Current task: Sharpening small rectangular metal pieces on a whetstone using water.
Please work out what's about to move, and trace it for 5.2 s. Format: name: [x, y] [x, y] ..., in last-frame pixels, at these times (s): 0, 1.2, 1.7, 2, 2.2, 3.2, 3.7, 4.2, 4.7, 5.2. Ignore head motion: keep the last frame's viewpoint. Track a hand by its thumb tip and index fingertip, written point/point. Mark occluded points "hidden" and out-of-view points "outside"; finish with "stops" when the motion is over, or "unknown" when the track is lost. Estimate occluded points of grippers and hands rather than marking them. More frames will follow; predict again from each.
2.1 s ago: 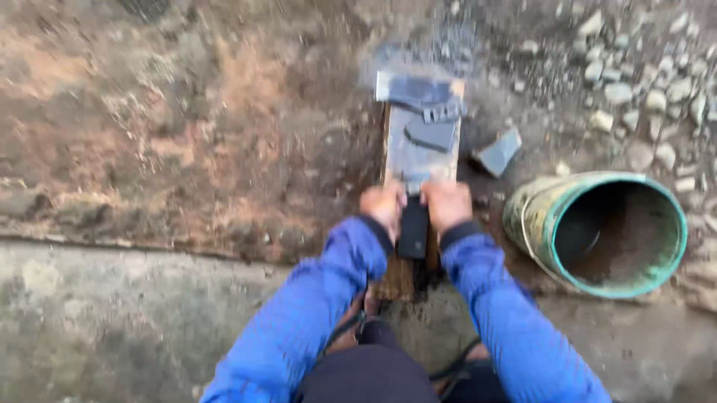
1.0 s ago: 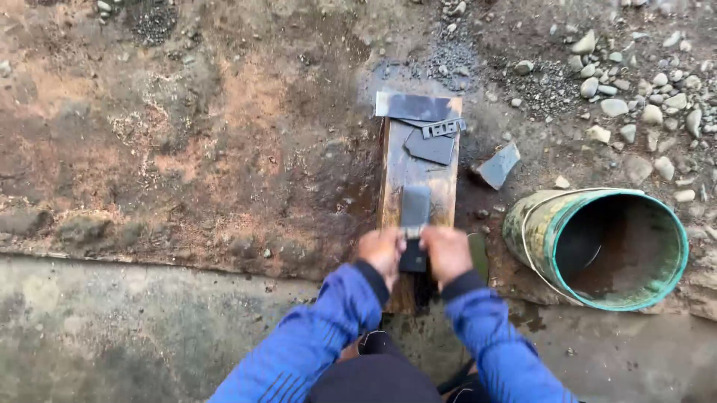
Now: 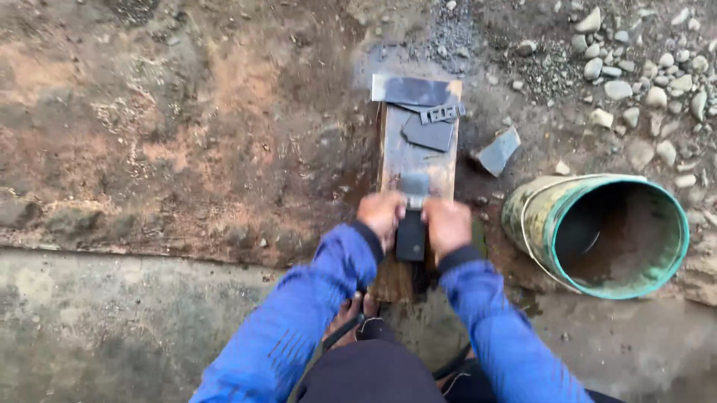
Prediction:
small slotted metal planer blade: [414, 203] [411, 215] [411, 203] [410, 215] [414, 217] [419, 203] [422, 196] [412, 231] [422, 186] [421, 216]
left hand: [400, 199]/[398, 210] [396, 213]/[393, 222] [399, 206]/[394, 217] [398, 207]/[393, 220] [401, 210]/[397, 223] [408, 204]/[408, 215] [414, 202]/[414, 210] [405, 227]/[403, 233] [413, 211]/[405, 207] [411, 214]/[403, 212]
right hand: [428, 206]/[427, 219] [421, 216]/[418, 227] [423, 209]/[422, 215] [425, 208]/[421, 216] [430, 213]/[424, 221] [431, 203]/[431, 219] [436, 198]/[437, 212] [438, 219]/[433, 232] [438, 186]/[441, 204] [439, 213]/[436, 228]

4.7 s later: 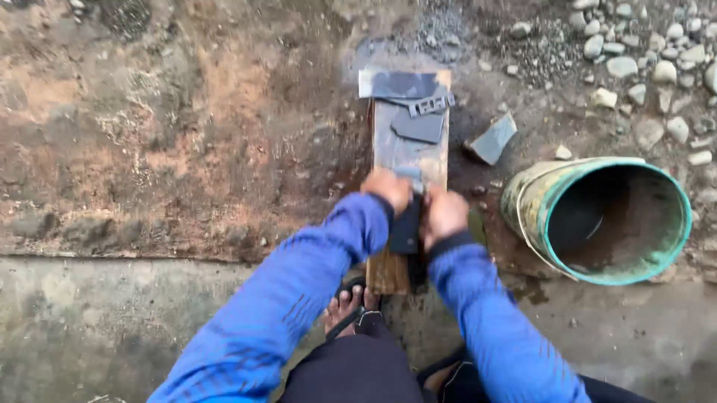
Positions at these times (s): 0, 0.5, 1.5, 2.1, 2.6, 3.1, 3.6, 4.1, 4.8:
small slotted metal planer blade: [417, 187] [416, 216] [419, 204] [414, 188] [405, 233] [406, 208] [411, 205] [405, 242] [404, 240]
left hand: [410, 212]/[403, 208] [408, 215]/[401, 213] [411, 201]/[405, 202] [408, 201]/[401, 205] [396, 231]/[396, 245] [397, 211]/[397, 218] [405, 198]/[401, 209] [388, 242]/[393, 251] [388, 232]/[390, 245]
right hand: [430, 187]/[433, 204] [432, 213]/[428, 228] [430, 201]/[433, 219] [426, 201]/[431, 219] [420, 224]/[419, 232] [420, 202]/[420, 214] [427, 189]/[429, 204] [424, 234]/[423, 252] [422, 234]/[421, 250]

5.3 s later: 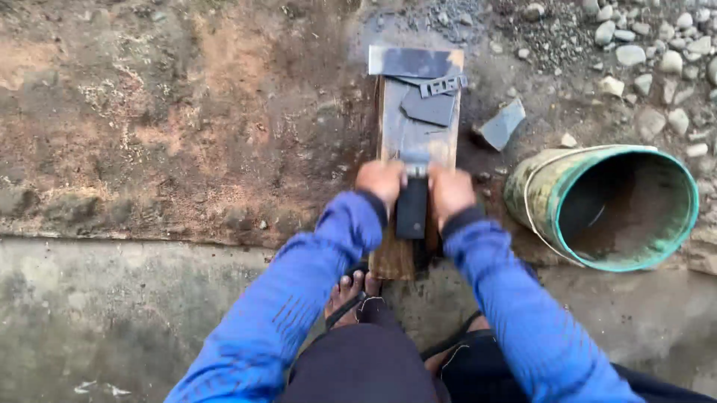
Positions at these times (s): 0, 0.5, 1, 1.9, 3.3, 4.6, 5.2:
small slotted metal planer blade: [416, 170] [416, 194] [412, 204] [410, 189] [423, 175] [409, 144] [575, 198]
left hand: [399, 179]/[400, 197] [399, 189]/[399, 203] [394, 201]/[398, 213] [391, 190]/[393, 203] [412, 178]/[406, 185] [393, 139]/[394, 152] [552, 176]/[529, 215]
right hand: [426, 196]/[426, 198] [431, 183]/[427, 198] [430, 198]/[424, 205] [423, 182]/[427, 201] [446, 172]/[438, 190] [425, 142]/[423, 155] [574, 219]/[577, 201]

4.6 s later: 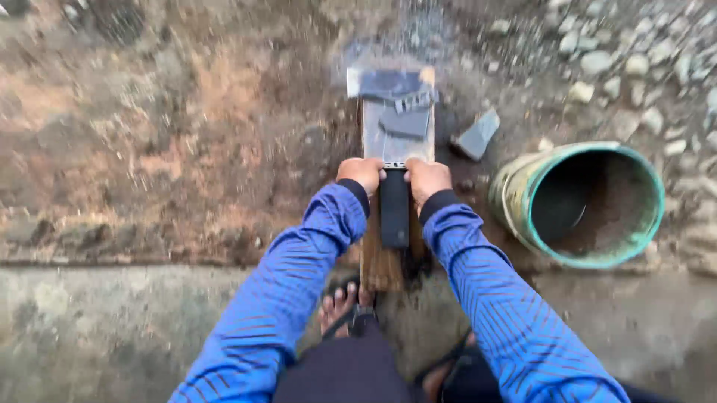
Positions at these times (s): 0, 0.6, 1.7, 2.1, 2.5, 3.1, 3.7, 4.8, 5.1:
small slotted metal planer blade: [394, 166] [524, 193] [470, 209] [431, 225] [429, 227] [423, 222] [416, 229] [433, 220] [434, 221]
left hand: [380, 162]/[382, 174] [505, 177]/[493, 215] [430, 240]/[416, 191] [422, 238]/[424, 220] [420, 238]/[425, 223] [413, 233]/[418, 221] [408, 240]/[420, 200] [404, 230]/[408, 220] [404, 229]/[407, 219]
right hand: [408, 163]/[408, 175] [525, 212]/[526, 196] [483, 220]/[483, 210] [442, 231]/[437, 223] [441, 233]/[438, 224] [434, 230]/[432, 223] [426, 237]/[420, 223] [443, 230]/[442, 219] [442, 230]/[439, 219]

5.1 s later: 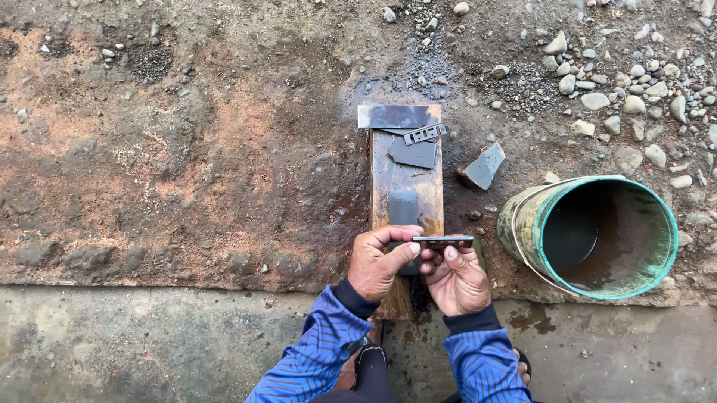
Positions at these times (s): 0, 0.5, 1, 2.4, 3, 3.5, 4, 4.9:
small slotted metal planer blade: [443, 240] [444, 237] [441, 236] [447, 237] [448, 240] [449, 240] [458, 236] [460, 234]
left hand: [414, 247]/[416, 238] [417, 242]/[418, 230] [414, 241]/[416, 230] [420, 246]/[422, 238] [421, 247]/[421, 239] [421, 249]/[418, 239] [406, 252]/[385, 212] [410, 254]/[398, 230]
right hand: [452, 250]/[448, 238] [452, 247]/[448, 235] [449, 248]/[444, 235] [455, 244]/[452, 230] [457, 247]/[452, 234] [458, 248]/[453, 235] [467, 245]/[461, 234] [466, 228]/[464, 233]

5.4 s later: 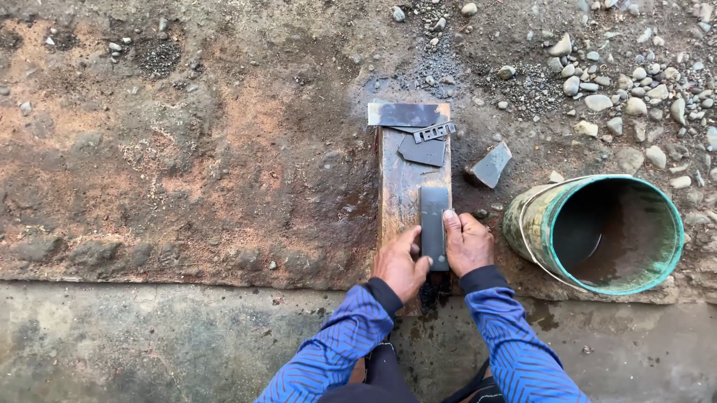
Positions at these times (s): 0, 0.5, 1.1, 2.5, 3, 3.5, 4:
left hand: [427, 261]/[418, 227] [426, 263]/[416, 236] [421, 260]/[417, 248] [419, 264]/[417, 261] stops
right hand: [447, 214]/[455, 232] [445, 218]/[452, 233] [450, 221]/[450, 237] [451, 196]/[454, 214] [441, 221]/[444, 236] [445, 188]/[450, 207] [444, 194]/[447, 211]

